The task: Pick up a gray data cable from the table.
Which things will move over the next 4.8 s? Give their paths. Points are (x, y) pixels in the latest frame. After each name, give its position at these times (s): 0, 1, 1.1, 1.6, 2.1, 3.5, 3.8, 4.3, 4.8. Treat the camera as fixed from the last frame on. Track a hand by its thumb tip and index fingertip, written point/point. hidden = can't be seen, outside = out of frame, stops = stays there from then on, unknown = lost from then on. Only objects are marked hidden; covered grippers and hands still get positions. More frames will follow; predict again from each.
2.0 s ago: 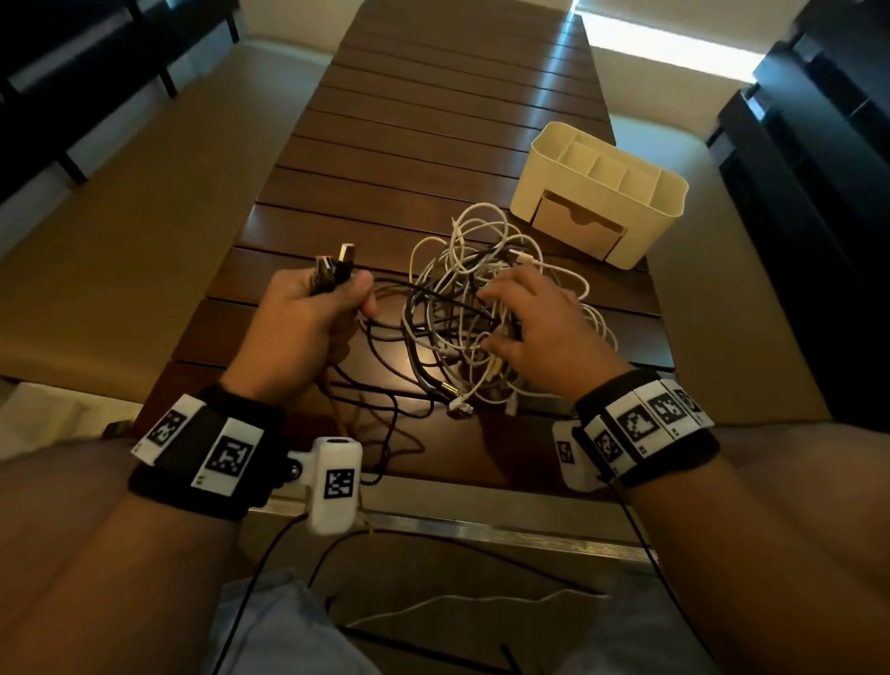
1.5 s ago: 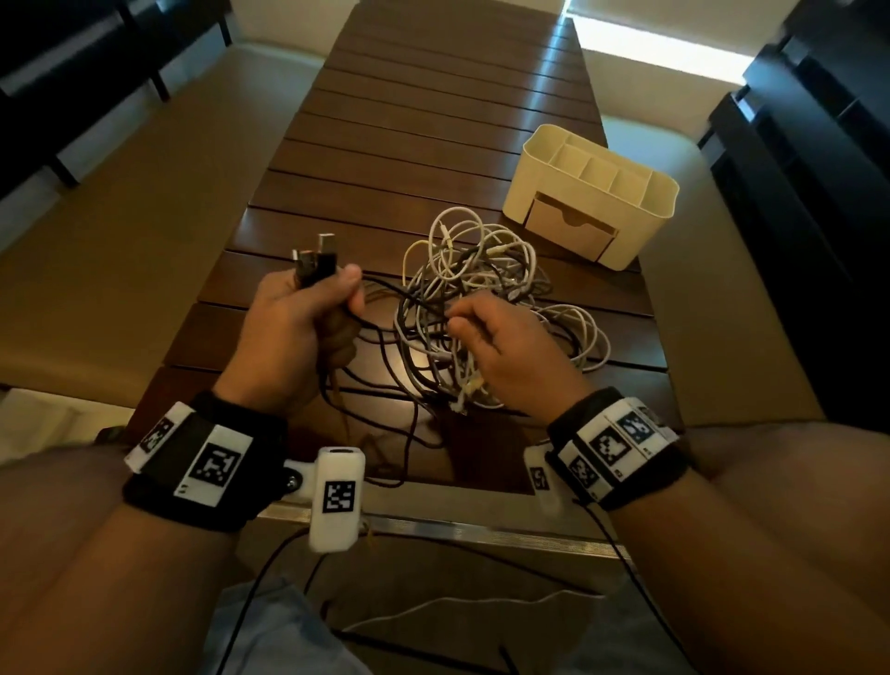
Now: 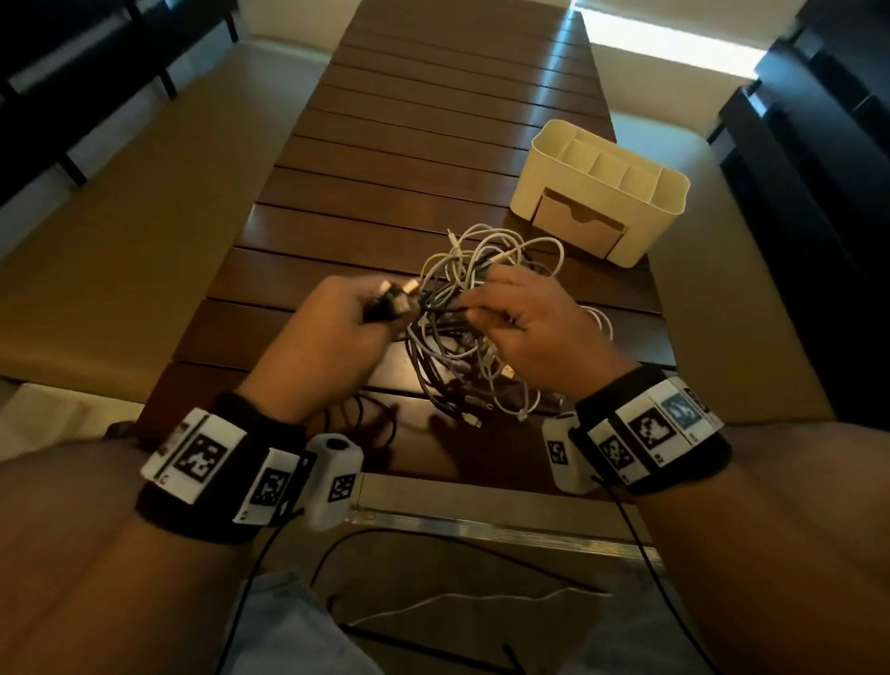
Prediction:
bunch of black and orange USB cables: (389, 303) (332, 270) (327, 265) (324, 261) (340, 267) (362, 306) (373, 332) (378, 321) (396, 334)
tangle of white and gray cables: (484, 313) (478, 316) (482, 307) (479, 313) (477, 312) (484, 365) (510, 379) (547, 385) (547, 385)
left hand: (411, 310)/(418, 318) (362, 276)/(365, 312) (365, 269)/(362, 305) (334, 264)/(348, 236) (377, 267)/(376, 295) (401, 325)/(387, 370) (421, 361)/(413, 387) (382, 364)/(419, 346) (383, 334)/(435, 348)
right hand: (472, 306)/(454, 296) (469, 325)/(448, 292) (456, 327)/(446, 323) (474, 320)/(459, 313) (478, 343)/(463, 286) (429, 328)/(420, 317) (445, 389)/(447, 398) (494, 484)/(454, 380) (398, 478)/(412, 527)

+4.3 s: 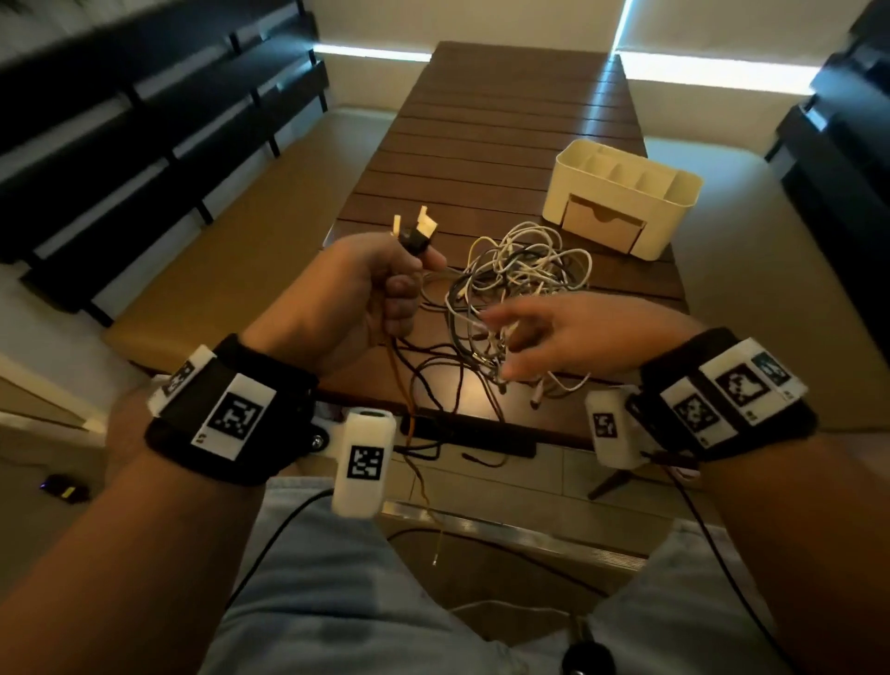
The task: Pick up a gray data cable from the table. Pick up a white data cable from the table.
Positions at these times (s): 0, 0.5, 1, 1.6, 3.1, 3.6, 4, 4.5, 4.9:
bunch of black and orange USB cables: (413, 242) (429, 271) (425, 278) (418, 260) (426, 270) (429, 271) (437, 273) (420, 260) (413, 255)
gray braided data cable: hidden hidden hidden hidden (525, 267) (494, 251) (462, 279) (468, 292) (479, 290)
tangle of white and gray cables: (517, 285) (517, 285) (517, 285) (506, 280) (507, 291) (494, 280) (496, 250) (496, 250) (501, 296)
left hand: (415, 267)/(441, 265) (421, 271)/(457, 282) (415, 285)/(444, 291) (419, 264)/(438, 270) (431, 273)/(448, 278) (436, 275)/(450, 286) (454, 279)/(464, 286) (432, 262)/(447, 271) (417, 252)/(436, 272)
right hand: (497, 375)/(475, 316) (430, 381)/(439, 417) (470, 364)/(465, 347) (547, 305)/(555, 301) (555, 276)/(558, 269) (512, 267)/(508, 256) (462, 286)/(464, 280) (473, 307)/(474, 293) (547, 293)/(518, 276)

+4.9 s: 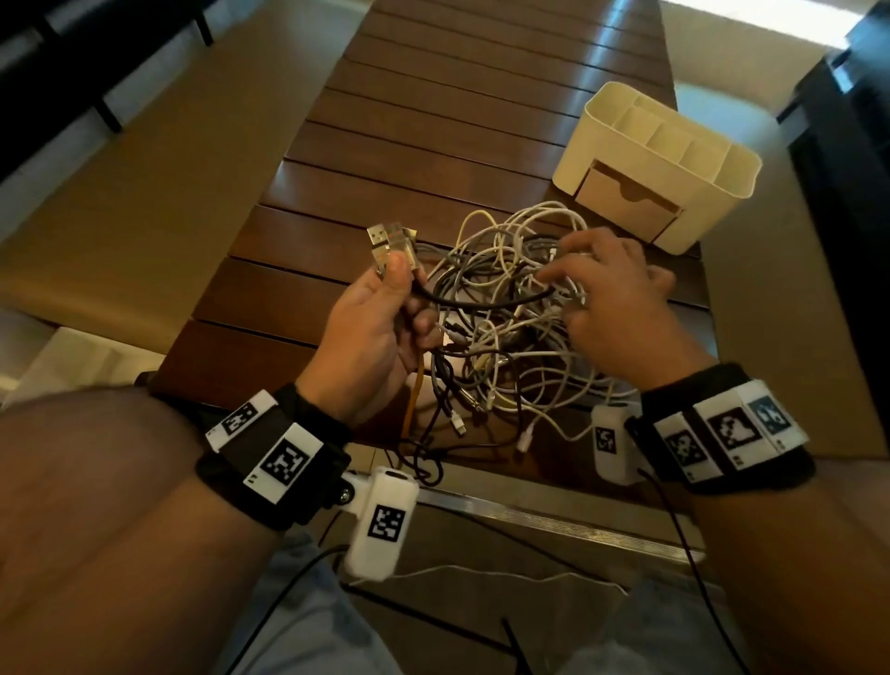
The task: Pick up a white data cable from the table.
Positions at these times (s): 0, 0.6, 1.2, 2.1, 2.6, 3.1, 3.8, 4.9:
bunch of black and orange USB cables: (391, 253) (373, 248) (367, 245) (351, 247) (388, 261) (374, 262) (425, 299) (369, 290)
gray braided data cable: (480, 303) (454, 318) (448, 335) (424, 346) (468, 282) (468, 273) (457, 314) (470, 275)
tangle of white and gray cables: (508, 313) (517, 279) (497, 312) (527, 282) (499, 320) (499, 324) stops
left hand: (397, 251)/(423, 281) (364, 241)/(403, 278) (354, 226)/(385, 270) (361, 225)/(369, 274) (439, 282)/(425, 285) (396, 275)/(394, 301) (459, 321)/(450, 344) (413, 300)/(384, 333)
right hand: (565, 307)/(530, 280) (467, 329)/(465, 319) (513, 293)/(521, 275) (454, 339)/(442, 326) (488, 275)/(482, 274) (527, 268)/(522, 269) (471, 309)/(466, 309) (537, 244)/(521, 252)

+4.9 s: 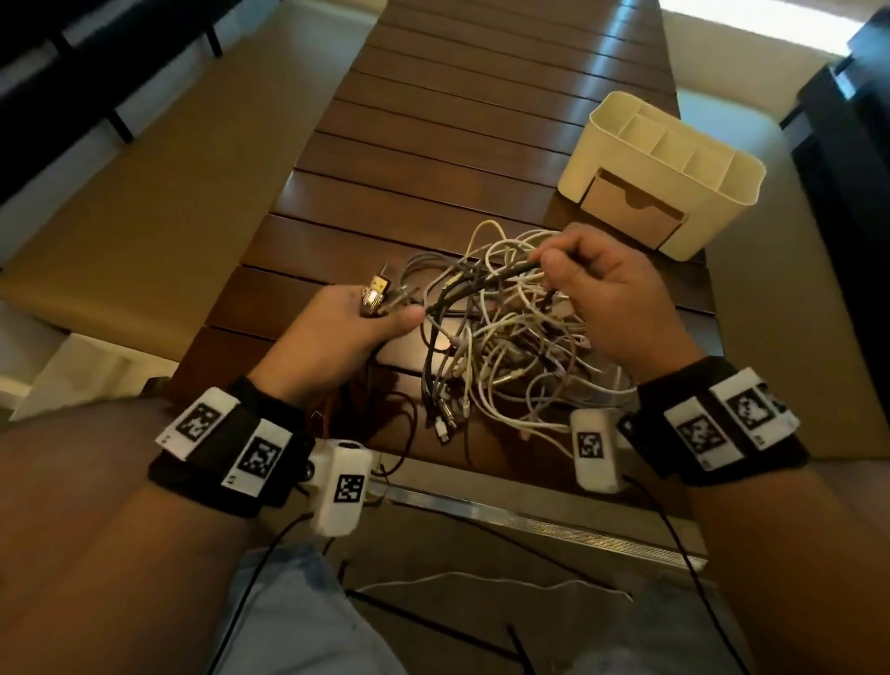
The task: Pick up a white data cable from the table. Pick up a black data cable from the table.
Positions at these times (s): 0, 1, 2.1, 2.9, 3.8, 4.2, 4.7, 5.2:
bunch of black and orange USB cables: (381, 298) (442, 282) (448, 300) (439, 304) (389, 286) (443, 289) (386, 242) (354, 240)
gray braided data cable: (480, 283) (475, 294) (477, 310) (477, 299) (479, 270) (475, 300) (462, 270) (451, 306)
left hand: (424, 307)/(395, 339) (476, 306)/(476, 309) (465, 319)/(467, 327) (456, 315)/(457, 328) (409, 296)/(414, 324) (454, 303)/(471, 305) (415, 248)/(436, 275) (378, 227)/(376, 265)
right hand: (546, 252)/(531, 260) (484, 280)/(480, 279) (483, 306)/(475, 313) (496, 301)/(486, 301) (549, 246)/(540, 253) (483, 300)/(479, 304) (499, 285)/(492, 291) (504, 291)/(500, 298)

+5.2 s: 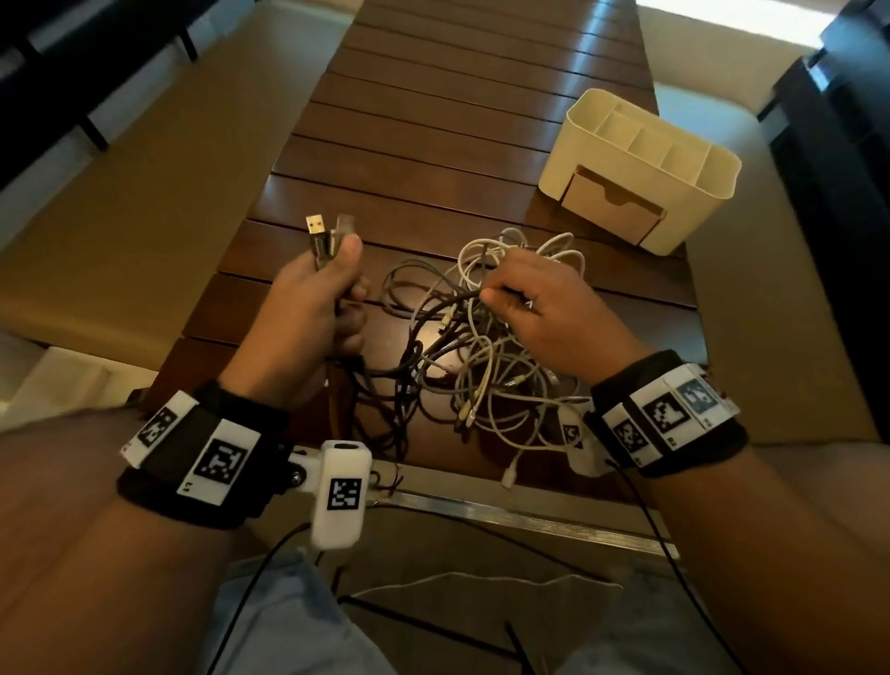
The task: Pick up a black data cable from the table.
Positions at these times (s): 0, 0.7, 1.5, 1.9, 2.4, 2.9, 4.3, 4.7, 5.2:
bunch of black and orange USB cables: (328, 245) (432, 303) (361, 235) (350, 257) (452, 253) (398, 178) (336, 277) outside (99, 201)
gray braided data cable: (431, 309) (442, 360) (446, 268) (448, 214) (474, 269) (490, 227) (427, 300) (379, 397) (342, 502)
tangle of white and gray cables: (498, 348) (497, 354) (498, 349) (511, 330) (512, 356) (522, 337) (497, 420) (497, 379) (542, 353)
left hand: (352, 232)/(352, 270) (459, 312)/(450, 342) (400, 239)/(393, 282) (379, 272)/(371, 299) (481, 277)/(461, 287) (444, 197)/(437, 223) (391, 291)/(360, 334) (104, 159)/(140, 231) (217, 201)/(244, 263)
right hand: (485, 292)/(481, 299) (473, 295)/(439, 266) (486, 278)/(475, 286) (540, 213)/(527, 220) (490, 275)/(485, 277) (554, 235)/(554, 248) (438, 315)/(429, 301) (552, 345)/(567, 367) (421, 466)/(405, 417)

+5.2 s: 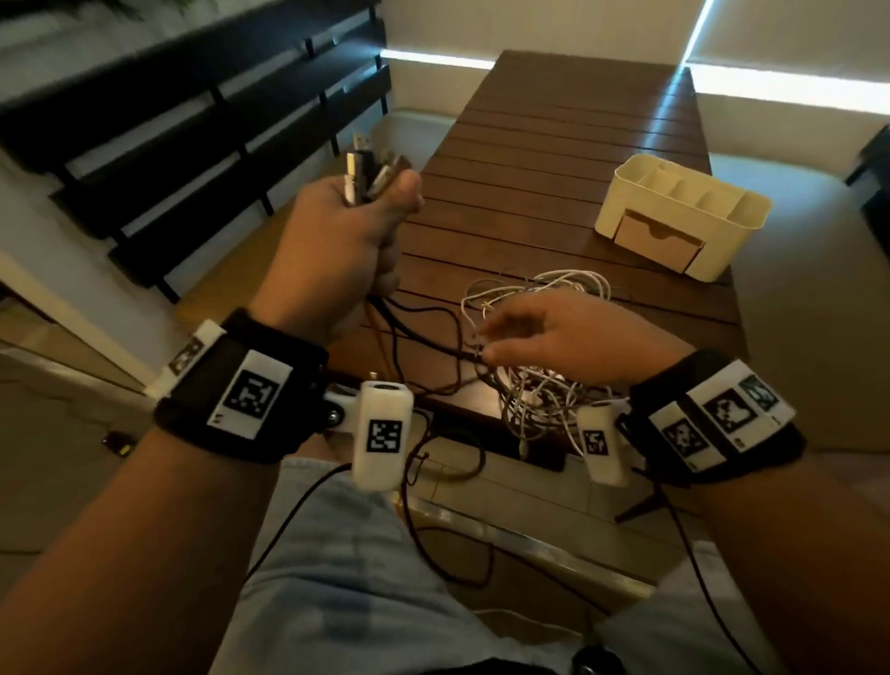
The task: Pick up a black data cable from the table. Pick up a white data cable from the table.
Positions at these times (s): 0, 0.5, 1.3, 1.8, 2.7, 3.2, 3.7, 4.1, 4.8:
bunch of black and orange USB cables: (367, 175) (401, 227) (473, 225) (509, 234) (507, 269) (480, 267) (469, 247) (444, 224) (433, 207)
gray braided data cable: (438, 345) (445, 350) (517, 332) (523, 337) hidden hidden hidden hidden hidden
tangle of white and gray cables: (542, 348) (542, 348) (542, 348) (542, 348) (542, 348) (547, 306) (546, 290) (533, 294) (536, 292)
left hand: (407, 177)/(411, 207) (438, 221)/(440, 251) (498, 204)/(507, 241) (515, 234)/(533, 253) (498, 265)/(530, 281) (474, 259)/(488, 280) (464, 237)/(484, 258) (440, 217)/(461, 236) (430, 198)/(451, 221)
right hand: (483, 351)/(475, 333) (453, 379)/(440, 340) (480, 364)/(494, 371) (488, 361)/(492, 358) (533, 266)/(539, 247) (530, 358)/(518, 292) (513, 356)/(501, 342) (527, 312)/(523, 312) (523, 332)/(520, 329)

